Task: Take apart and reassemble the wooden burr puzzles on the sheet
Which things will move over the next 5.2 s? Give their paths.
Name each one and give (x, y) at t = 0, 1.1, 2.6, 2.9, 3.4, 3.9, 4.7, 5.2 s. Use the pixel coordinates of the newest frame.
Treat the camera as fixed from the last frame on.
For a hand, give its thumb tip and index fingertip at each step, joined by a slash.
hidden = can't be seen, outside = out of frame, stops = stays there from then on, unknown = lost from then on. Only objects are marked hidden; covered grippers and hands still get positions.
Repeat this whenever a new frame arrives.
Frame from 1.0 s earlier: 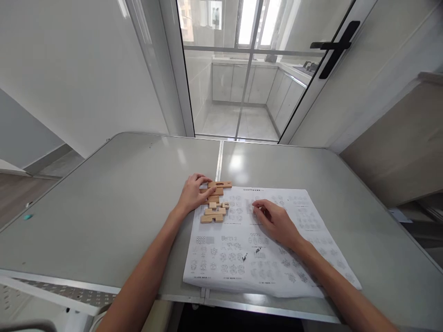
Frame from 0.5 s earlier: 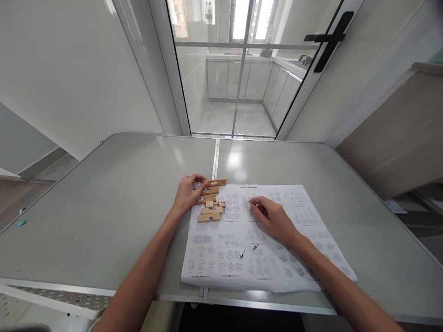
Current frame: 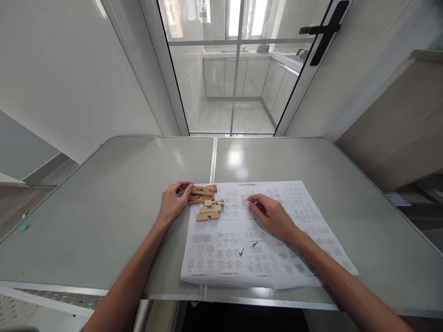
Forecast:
dark wooden puzzle piece with closed slot: (202, 191) (206, 191) (201, 186) (201, 186) (204, 190) (202, 190) (250, 197) (255, 196)
dark notched wooden puzzle piece: (212, 188) (208, 194) (204, 190) (203, 188) (205, 193) (202, 193) (246, 195) (244, 194)
dark notched wooden puzzle piece: (199, 199) (199, 199) (199, 199) (199, 199) (203, 196) (196, 198) (245, 202) (242, 197)
left hand: (193, 184)/(193, 185) (205, 194)/(203, 192) (203, 190)/(198, 189) (200, 190)/(196, 189) (205, 196)/(200, 191) (207, 196)/(200, 194) (248, 206)/(240, 202) (230, 226)/(225, 194)
right hand: (252, 205)/(248, 205) (251, 205)/(247, 205) (251, 205)/(248, 205) (251, 205)/(248, 205) (251, 205)/(248, 205) (251, 206)/(247, 206) (261, 196)/(246, 195) (262, 188)/(260, 201)

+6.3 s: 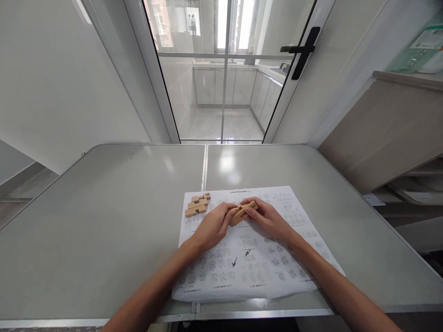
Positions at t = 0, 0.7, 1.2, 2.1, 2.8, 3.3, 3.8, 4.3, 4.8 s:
dark wooden puzzle piece with closed slot: (243, 212) (247, 208) (251, 200) (253, 192) (248, 192) (247, 194) stops
dark notched wooden puzzle piece: (237, 209) (230, 210) (233, 209) (241, 203) stops
dark notched wooden puzzle piece: (239, 219) (241, 214) (243, 213) (241, 228) stops
left hand: (234, 211)/(240, 209) (232, 216)/(232, 209) (233, 211)/(234, 212) (229, 202)/(232, 206) (230, 202)/(233, 202) (232, 203)/(237, 205) stops
right hand: (246, 208)/(241, 207) (253, 202)/(251, 202) (257, 197)/(255, 196) (258, 197)/(252, 192) (250, 206)/(248, 185) (251, 207)/(247, 186) stops

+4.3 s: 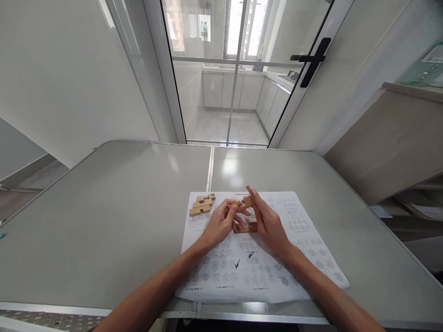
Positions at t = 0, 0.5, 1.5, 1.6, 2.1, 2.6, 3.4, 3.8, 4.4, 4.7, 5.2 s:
dark wooden puzzle piece with closed slot: (251, 195) (249, 194) (248, 195) (249, 195) (250, 195) (253, 202) (246, 206) (245, 203) (240, 202) (250, 214) (251, 212)
dark notched wooden puzzle piece: (244, 203) (243, 203) (244, 204) (244, 205) (244, 204) (245, 206) (242, 210) (243, 207) (235, 204) (243, 214) (244, 212)
left hand: (240, 204)/(242, 208) (240, 204)/(242, 208) (240, 205)/(243, 207) (240, 205)/(243, 207) (241, 205)/(243, 206) (242, 205)/(243, 209) (246, 209)/(247, 213) (245, 210)/(244, 212) (238, 202)/(236, 206) (248, 214)/(246, 218) (246, 212)/(246, 216)
right hand: (254, 210)/(252, 188) (255, 210)/(251, 189) (251, 213)/(249, 190) (252, 212)/(249, 190) (253, 209)/(249, 188) (258, 209)/(250, 190) (251, 214)/(238, 196) (250, 212)/(241, 210) (248, 216)/(247, 199) (249, 218)/(243, 212) (249, 216)/(243, 212)

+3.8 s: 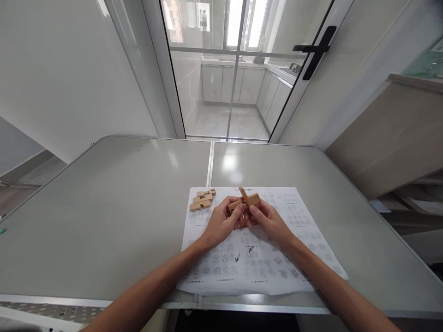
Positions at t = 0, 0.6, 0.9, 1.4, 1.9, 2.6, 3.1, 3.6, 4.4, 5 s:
dark wooden puzzle piece with closed slot: (245, 198) (240, 197) (250, 209) (252, 207) (247, 206) (247, 204) (250, 203) stops
dark notched wooden puzzle piece: (242, 225) (242, 225) (242, 225) (242, 225) (242, 225) (259, 212) (282, 190) (274, 193) (266, 202) (265, 200)
left hand: (246, 205)/(245, 207) (238, 197)/(236, 202) (248, 209)/(247, 213) (247, 207)/(246, 211) (242, 202)/(240, 208) (240, 200)/(240, 207) (243, 207)/(245, 208) (243, 212)/(245, 206) (246, 214)/(248, 207) (245, 213)/(249, 204)
right hand: (250, 207)/(242, 205) (248, 211)/(247, 194) (249, 213)/(243, 207) (249, 211)/(244, 207) (255, 204)/(247, 196) (249, 215)/(256, 216) (276, 185)/(270, 191) (268, 193)/(255, 193) (263, 197)/(247, 195) (263, 196)/(246, 194)

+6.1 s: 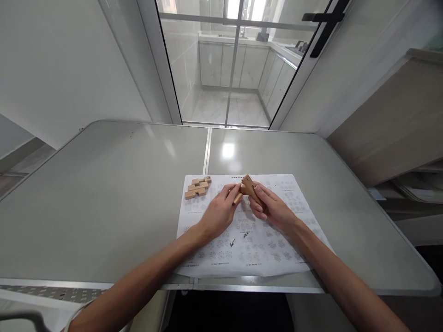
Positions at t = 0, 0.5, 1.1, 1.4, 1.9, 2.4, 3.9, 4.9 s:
dark wooden puzzle piece with closed slot: (244, 189) (243, 188) (243, 188) (243, 188) (241, 185) (239, 187) (256, 175) (285, 169)
dark notched wooden puzzle piece: (238, 197) (235, 193) (236, 194) (236, 195) (235, 193) (233, 194) (251, 179) (281, 170)
dark notched wooden puzzle piece: (251, 189) (241, 187) (241, 187) (241, 188) (237, 186) (236, 189) (253, 178) (283, 169)
light wooden bar with narrow neck: (201, 180) (201, 180) (201, 180) (201, 180) (201, 180) (201, 180) (201, 180) (213, 186)
light notched wooden bar: (198, 186) (198, 186) (198, 186) (198, 186) (198, 186) (198, 186) (198, 186) (208, 191)
light notched wooden bar: (195, 193) (195, 193) (195, 193) (195, 193) (195, 193) (195, 193) (195, 193) (208, 200)
left hand: (240, 199)/(246, 185) (238, 196)/(244, 187) (239, 197)/(247, 189) (240, 198)/(248, 190) (239, 196)/(245, 192) (235, 198)/(234, 176) (237, 197)/(231, 190) (204, 169)/(211, 174)
right hand: (255, 185)/(242, 185) (250, 192)/(241, 183) (249, 193)/(240, 183) (250, 193)/(240, 182) (246, 190)/(242, 180) (245, 191)/(243, 185) (262, 178)/(265, 186) (292, 169)/(287, 173)

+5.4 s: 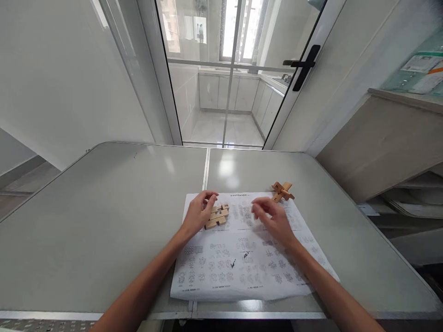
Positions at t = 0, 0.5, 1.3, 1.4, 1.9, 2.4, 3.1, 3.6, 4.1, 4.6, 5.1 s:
light wooden bar with narrow neck: (220, 207) (218, 207) (214, 195) (214, 192) (231, 202) (237, 204) (238, 204) (236, 204) (223, 201) (229, 203) hidden
light notched wooden bar: (219, 214) (224, 215) (224, 215) (224, 215) (224, 215) (224, 215) (224, 215) (224, 215) (224, 215) (233, 222) (240, 202)
light notched wooden bar: (216, 222) (215, 222) (222, 223) (228, 216) (239, 202) (239, 205) (239, 207) (237, 208) (242, 204) (248, 198) (243, 202)
left hand: (215, 195)/(219, 198) (220, 204)/(217, 201) (216, 197)/(212, 197) (214, 193)/(213, 196) (229, 205)/(230, 204) (237, 213)/(231, 210) (238, 214)/(231, 213) (239, 213)/(228, 216) (222, 207)/(221, 203) (237, 224)/(228, 223) (232, 203)/(231, 211)
right hand: (254, 205)/(252, 206) (231, 240)/(219, 223) (232, 227)/(228, 223) (237, 221)/(233, 217) (243, 211)/(243, 211) (241, 214)/(244, 214) (244, 217)/(247, 217) (244, 218)/(245, 217) (247, 214)/(249, 212) (252, 206)/(255, 205) (251, 206)/(251, 212)

